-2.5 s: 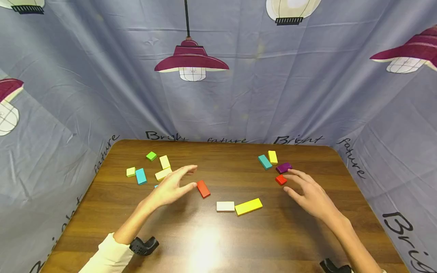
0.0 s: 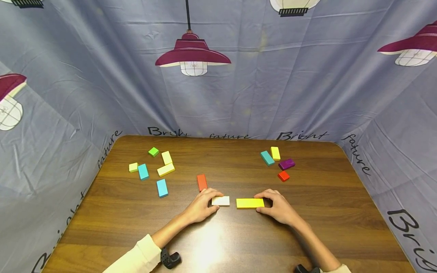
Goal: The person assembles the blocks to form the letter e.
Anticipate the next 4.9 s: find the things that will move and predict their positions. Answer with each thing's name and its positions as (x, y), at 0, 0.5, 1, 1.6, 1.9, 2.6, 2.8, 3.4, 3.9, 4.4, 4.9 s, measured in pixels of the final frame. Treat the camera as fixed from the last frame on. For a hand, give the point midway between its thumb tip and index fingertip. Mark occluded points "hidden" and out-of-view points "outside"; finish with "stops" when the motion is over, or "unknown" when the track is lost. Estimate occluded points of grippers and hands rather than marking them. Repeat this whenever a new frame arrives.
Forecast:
right hand: (260, 205) (254, 205) (252, 205) (251, 204) (251, 204) (251, 204) (251, 204) (251, 204) (251, 204) (252, 203) (276, 183)

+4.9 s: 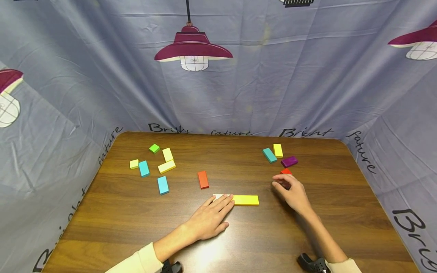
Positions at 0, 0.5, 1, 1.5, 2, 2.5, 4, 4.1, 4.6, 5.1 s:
purple block: (290, 162) (290, 162) (289, 161) (289, 161) (289, 161) (289, 161) (259, 186) stops
right hand: (278, 181) (301, 164) (297, 162) (297, 162) (296, 161) (296, 162) (266, 186) stops

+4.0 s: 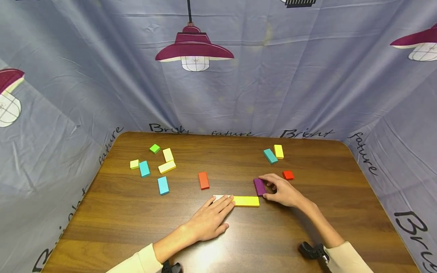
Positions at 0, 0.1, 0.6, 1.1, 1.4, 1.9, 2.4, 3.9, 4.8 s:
right hand: (266, 187) (266, 187) (265, 187) (263, 188) (262, 188) (261, 188) (261, 189) (276, 168) (286, 153)

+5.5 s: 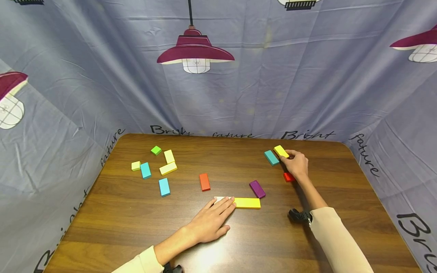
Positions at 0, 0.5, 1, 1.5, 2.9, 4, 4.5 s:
short yellow block: (281, 152) (262, 158) (247, 171) (243, 175) stops
right hand: (288, 154) (269, 161) (254, 173) (250, 178) stops

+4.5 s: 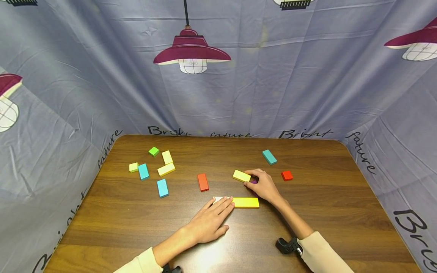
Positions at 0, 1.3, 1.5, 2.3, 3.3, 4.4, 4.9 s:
teal block: (270, 157) (267, 156) (261, 155) (234, 161) (224, 172) stops
right hand: (249, 178) (277, 159) (271, 158) (243, 162) (232, 172) stops

